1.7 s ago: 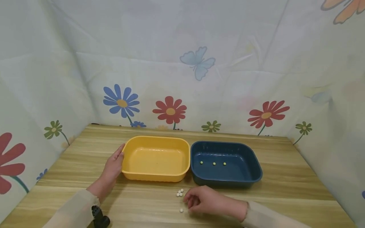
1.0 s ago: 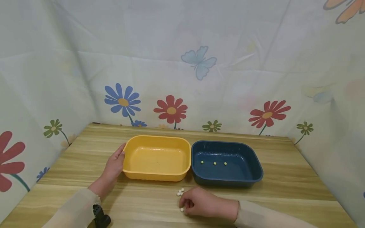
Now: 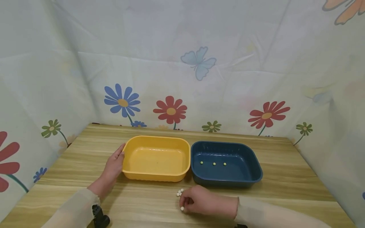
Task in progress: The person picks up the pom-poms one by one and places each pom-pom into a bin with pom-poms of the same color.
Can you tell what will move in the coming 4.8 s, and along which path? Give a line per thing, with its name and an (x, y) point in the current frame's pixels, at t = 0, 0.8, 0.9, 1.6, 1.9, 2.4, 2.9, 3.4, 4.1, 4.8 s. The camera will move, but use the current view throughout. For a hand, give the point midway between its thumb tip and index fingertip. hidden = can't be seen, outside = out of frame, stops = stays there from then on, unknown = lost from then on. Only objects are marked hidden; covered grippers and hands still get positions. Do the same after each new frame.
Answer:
white pom-pom: (182, 208) (172, 163) (170, 158) (156, 149) (156, 151) (155, 151) (154, 155) (151, 159) stops
right hand: (180, 205) (170, 164) (168, 159) (154, 150) (154, 151) (153, 151) (152, 155) (149, 158) (149, 159) (149, 153)

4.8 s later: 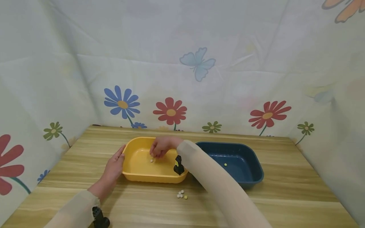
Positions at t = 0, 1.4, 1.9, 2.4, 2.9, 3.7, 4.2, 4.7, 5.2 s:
yellow pom-pom: (185, 197) (185, 197) (185, 197) (185, 197) (185, 197) (185, 196) (193, 197) (202, 177) (209, 159)
right hand: (149, 154) (181, 165) (185, 183) (186, 196) (185, 195) (184, 195) (190, 196) (198, 178) (206, 159)

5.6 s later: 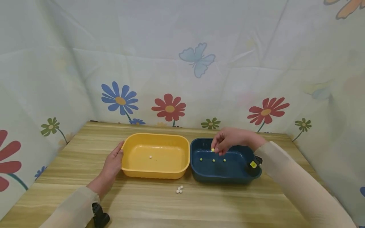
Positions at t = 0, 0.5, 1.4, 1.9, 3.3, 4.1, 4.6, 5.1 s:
yellow pom-pom: (213, 149) (220, 155) (231, 160) (234, 159) stops
right hand: (210, 150) (216, 155) (228, 159) (230, 159) (225, 148) (206, 158) (188, 179) (181, 191)

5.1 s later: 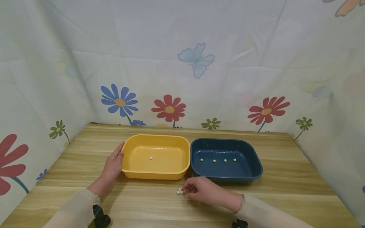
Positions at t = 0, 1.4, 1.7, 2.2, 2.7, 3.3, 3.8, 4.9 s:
white pom-pom: (181, 192) (179, 194) (178, 192) (181, 193) (182, 193) (182, 193) (181, 186) (181, 177)
right hand: (181, 192) (176, 194) (176, 192) (179, 194) (180, 194) (181, 194) (179, 187) (178, 177)

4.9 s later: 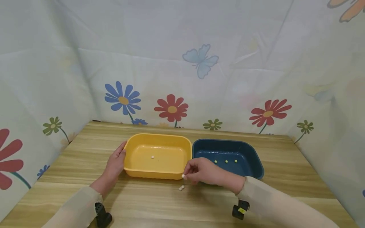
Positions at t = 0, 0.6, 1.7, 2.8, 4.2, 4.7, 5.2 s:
white pom-pom: (183, 176) (177, 150) (160, 144) (159, 153) stops
right hand: (180, 176) (175, 152) (158, 144) (157, 153) (156, 141) (160, 153) (162, 180)

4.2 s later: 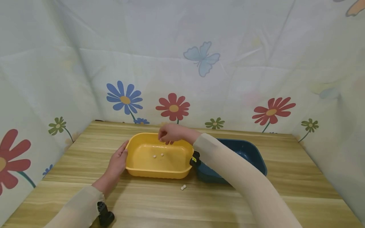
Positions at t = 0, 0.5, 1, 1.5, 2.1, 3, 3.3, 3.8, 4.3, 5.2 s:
white pom-pom: hidden hidden hidden hidden hidden hidden hidden (154, 211) (151, 174) (144, 150)
right hand: (158, 141) (162, 153) (163, 180) (163, 203) (163, 227) outside outside (154, 209) (149, 175) (143, 150)

